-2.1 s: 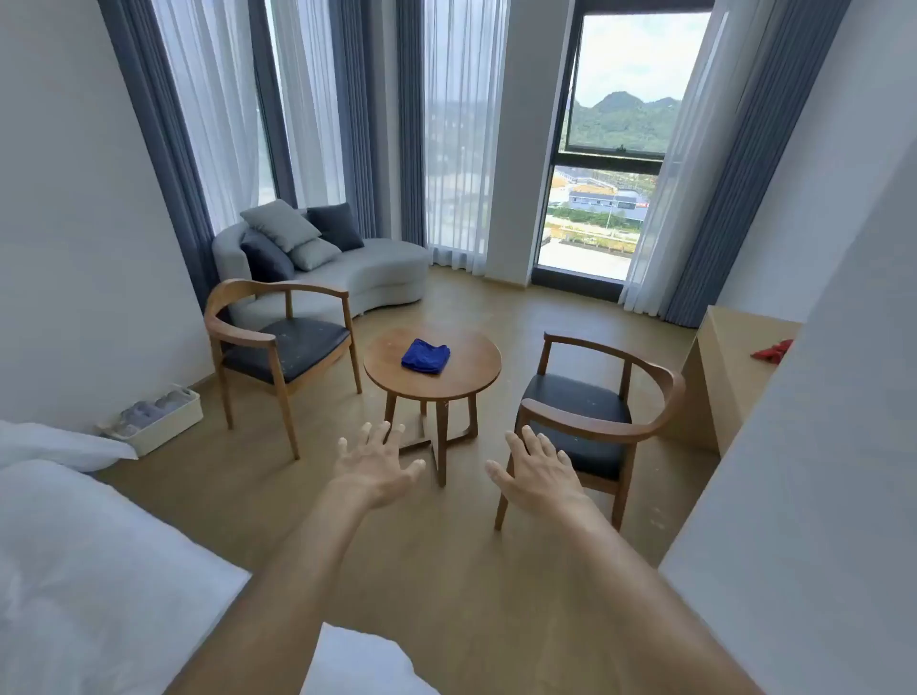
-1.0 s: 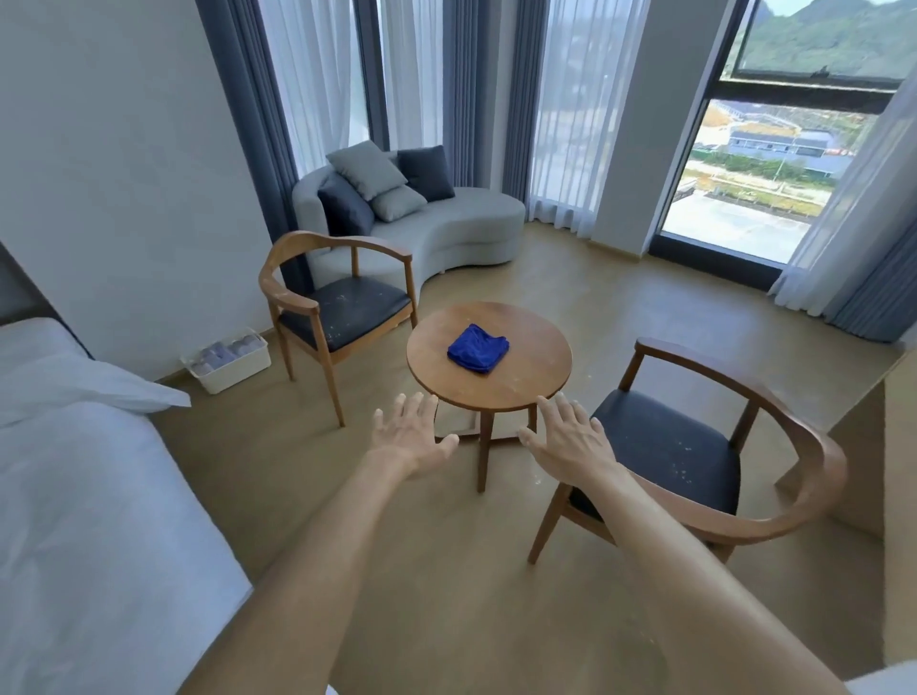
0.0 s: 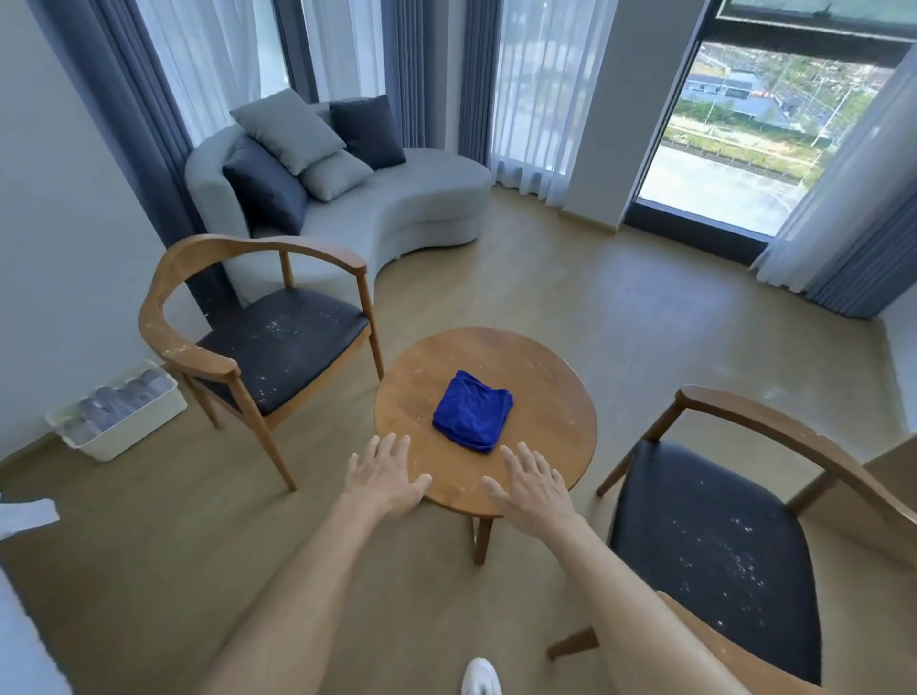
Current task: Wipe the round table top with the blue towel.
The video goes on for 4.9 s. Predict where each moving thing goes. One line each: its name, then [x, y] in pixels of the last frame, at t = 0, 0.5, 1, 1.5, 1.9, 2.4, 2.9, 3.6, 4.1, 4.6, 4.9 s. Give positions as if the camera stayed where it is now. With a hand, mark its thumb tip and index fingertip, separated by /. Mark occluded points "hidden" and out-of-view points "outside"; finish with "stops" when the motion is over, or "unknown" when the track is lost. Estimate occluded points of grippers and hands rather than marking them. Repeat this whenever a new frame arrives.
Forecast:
blue towel: [473, 411] [473, 411] [473, 411] [473, 411] [473, 411] [473, 410] [478, 397] [504, 355] [489, 382] [491, 393] [486, 401]
left hand: [428, 468]/[403, 427] [451, 374]/[436, 349] [464, 346]/[457, 328] [462, 377]/[460, 363] [456, 390]/[450, 381] [464, 399]/[449, 399] [480, 382]/[493, 378] [467, 357]/[482, 352] [470, 370]/[473, 369] [475, 373]/[473, 367] [469, 368]/[465, 366]
right hand: [487, 474]/[504, 442] [495, 387]/[512, 376] [500, 369]/[521, 368] [488, 388]/[511, 387] [487, 411]/[510, 411] [495, 414]/[510, 415] [497, 393]/[497, 366] [519, 379]/[515, 364] [507, 390]/[508, 381] [480, 405]/[486, 382] [482, 416]/[480, 400]

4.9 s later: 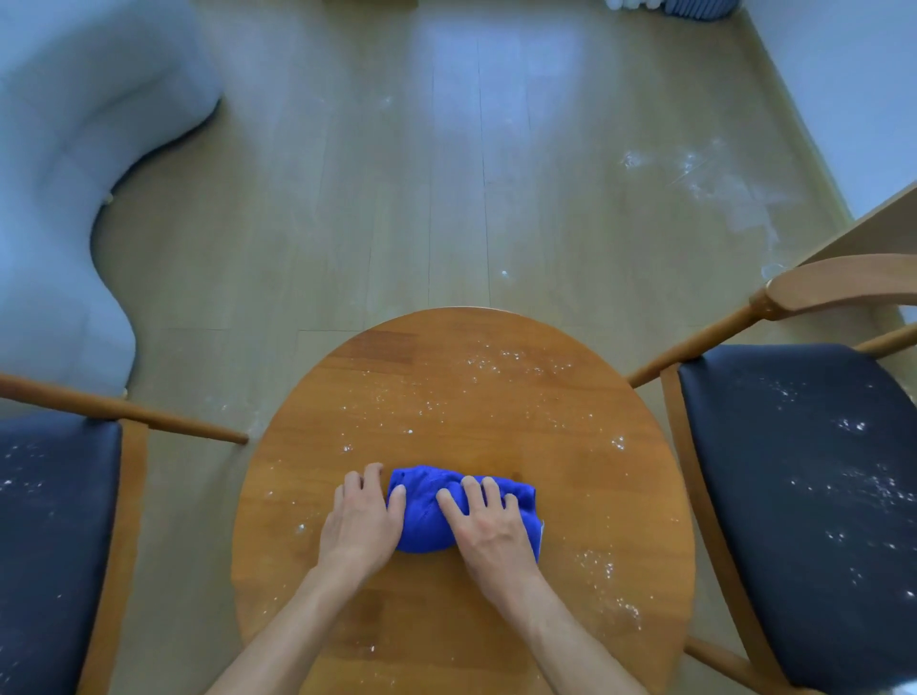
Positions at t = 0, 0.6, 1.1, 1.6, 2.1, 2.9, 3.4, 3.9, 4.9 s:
blue towel: [464, 512] [534, 541] [521, 592] [646, 514] [598, 605] [473, 438] [653, 472] [413, 398] [448, 553]
left hand: [397, 479]/[381, 461] [447, 507]/[439, 470] [430, 596]/[429, 533] [483, 550]/[456, 500] [479, 560]/[455, 507] [468, 568]/[445, 531] [471, 574]/[453, 510] [465, 577]/[451, 513] [416, 511]/[400, 461]
right hand: [483, 563]/[456, 524] [517, 579]/[542, 531] [513, 637]/[501, 578] [603, 489]/[644, 471] [568, 618]/[585, 570] [441, 452]/[459, 415] [625, 446]/[664, 437] [388, 416]/[396, 377] [418, 559]/[440, 510]

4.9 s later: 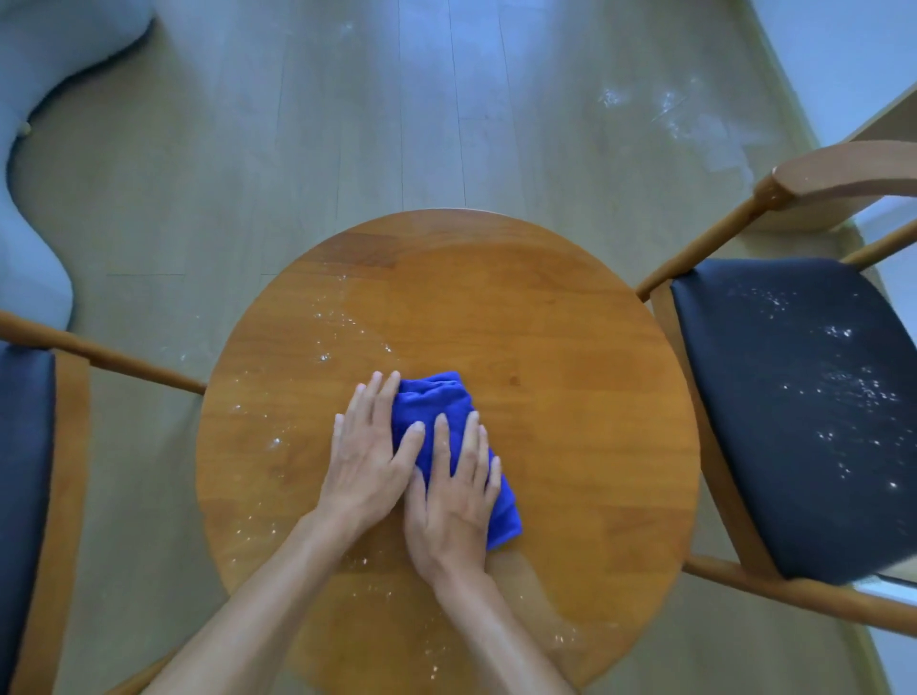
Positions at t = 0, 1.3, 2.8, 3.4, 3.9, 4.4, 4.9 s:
blue towel: [450, 459] [607, 580] [371, 534] [501, 555] [238, 509] [293, 552] [380, 502]
left hand: [411, 416]/[390, 364] [656, 605]/[642, 553] [410, 527]/[396, 491] [551, 565]/[549, 519] [277, 492]/[257, 461] [345, 522]/[339, 497] [450, 502]/[433, 437]
right hand: [417, 464]/[437, 417] [643, 458]/[623, 427] [625, 483]/[598, 450] [577, 481]/[579, 442] [517, 465]/[526, 426] [458, 462]/[461, 420] [477, 456]/[476, 423]

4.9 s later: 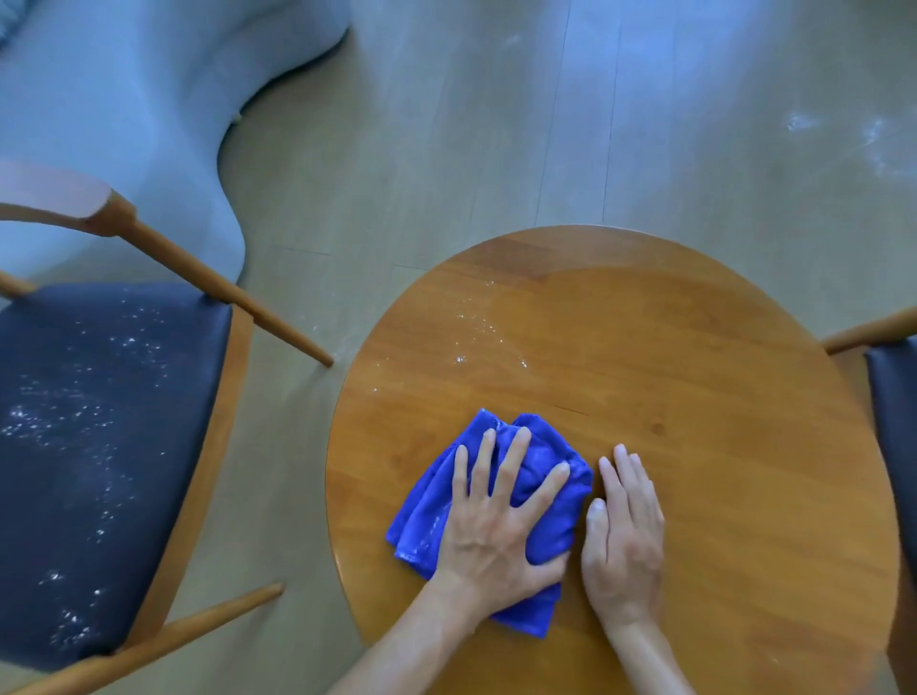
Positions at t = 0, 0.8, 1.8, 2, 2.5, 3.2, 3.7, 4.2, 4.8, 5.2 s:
blue towel: [491, 516] [390, 460] [443, 301] [591, 258] [548, 286] [592, 516] [466, 455] [578, 672] [673, 592] [696, 616]
left hand: [564, 538]/[559, 464] [442, 461]/[414, 407] [498, 282]/[461, 246] [655, 266]/[636, 215] [602, 304]/[589, 255] [666, 518]/[623, 458] [532, 460]/[497, 405] outside/[630, 611] [556, 552]/[559, 502] [576, 539]/[583, 490]
right hand: [605, 497]/[605, 459] [589, 440]/[594, 425] [612, 390]/[624, 358] [613, 393]/[621, 362] [629, 385]/[636, 356] [708, 480]/[726, 453] [689, 533]/[717, 492] [714, 533]/[720, 490] [732, 591]/[785, 563] [733, 607]/[746, 578]

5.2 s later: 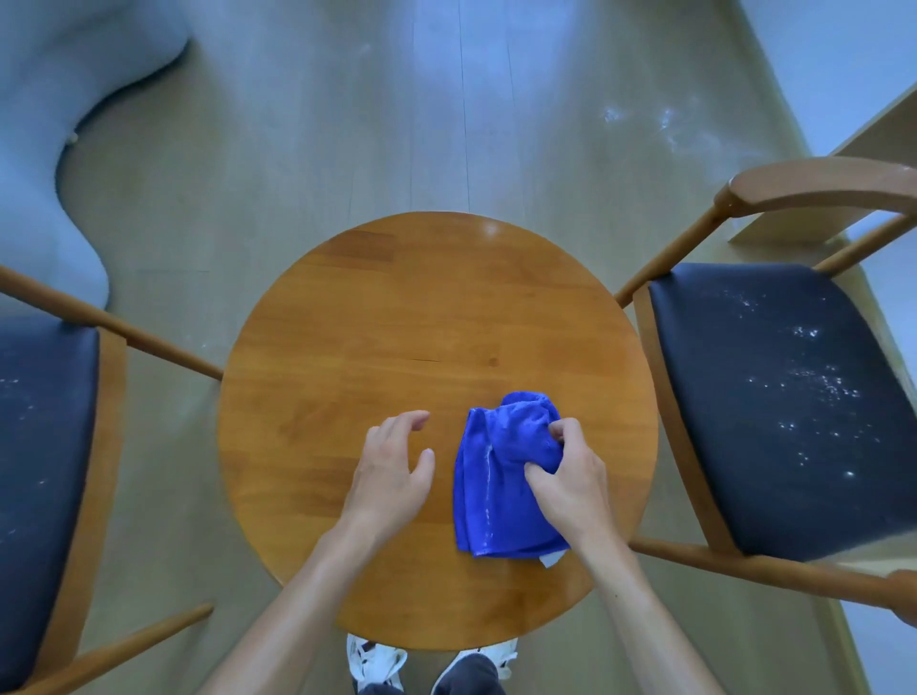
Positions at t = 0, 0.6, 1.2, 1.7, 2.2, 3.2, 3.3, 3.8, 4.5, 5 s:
blue towel: [510, 477] [457, 384] [427, 373] [422, 423] [423, 422] [604, 528] [594, 535] [488, 536] [479, 448] [566, 306]
left hand: [425, 448]/[427, 412] [408, 371]/[418, 352] [342, 428]/[363, 405] [371, 393]/[372, 370] [309, 395]/[305, 369] [363, 454]/[334, 396] [365, 455]/[335, 396] [297, 432]/[300, 400] [325, 419]/[309, 366] [389, 404]/[347, 331]
right hand: [534, 464]/[537, 442] [512, 405]/[493, 386] [497, 427]/[477, 404] [482, 401]/[477, 367] [400, 461]/[389, 417] [576, 507]/[610, 483] [566, 507]/[613, 495] [468, 543]/[483, 494] [460, 468]/[465, 425] [538, 292]/[568, 270]

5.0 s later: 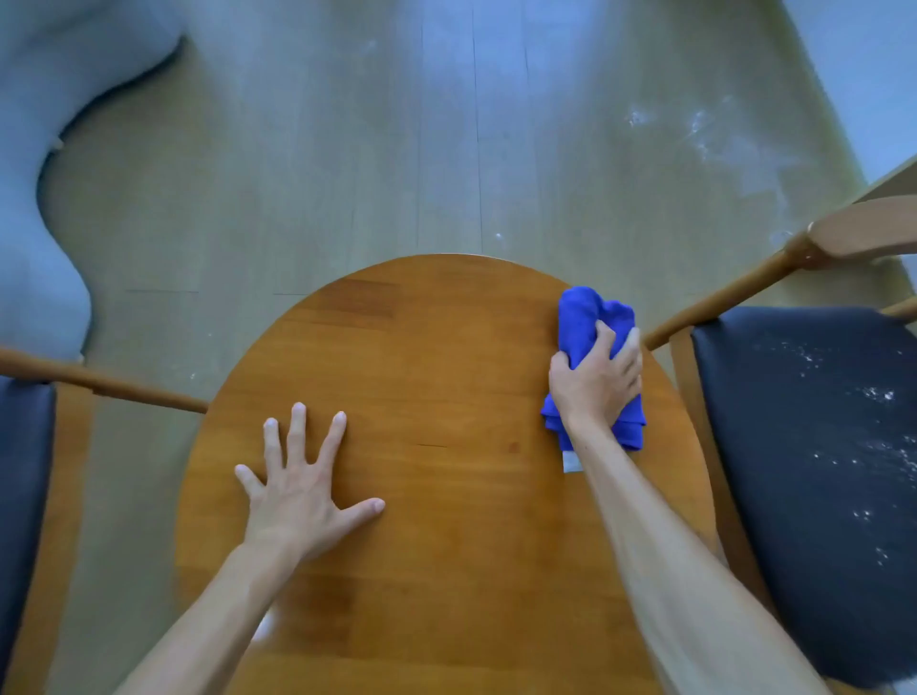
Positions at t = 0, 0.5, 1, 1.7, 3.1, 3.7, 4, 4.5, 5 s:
blue towel: [596, 373] [380, 319] [644, 580] [270, 443] [284, 496] [350, 496] [210, 557] [481, 657] outside
left hand: [384, 498]/[334, 408] [386, 494]/[331, 406] [386, 491]/[334, 404] [204, 469]/[188, 423] [326, 473]/[262, 433] [385, 495]/[385, 442] [250, 529]/[229, 488] [519, 668]/[526, 603] outside/[416, 693]
right hand: [563, 355]/[598, 328] [355, 336]/[346, 297] [614, 545]/[659, 537] [236, 468]/[236, 427] [546, 518]/[566, 472] [560, 523]/[572, 479] [551, 520]/[564, 476] [616, 558]/[619, 508] [607, 557]/[613, 504]

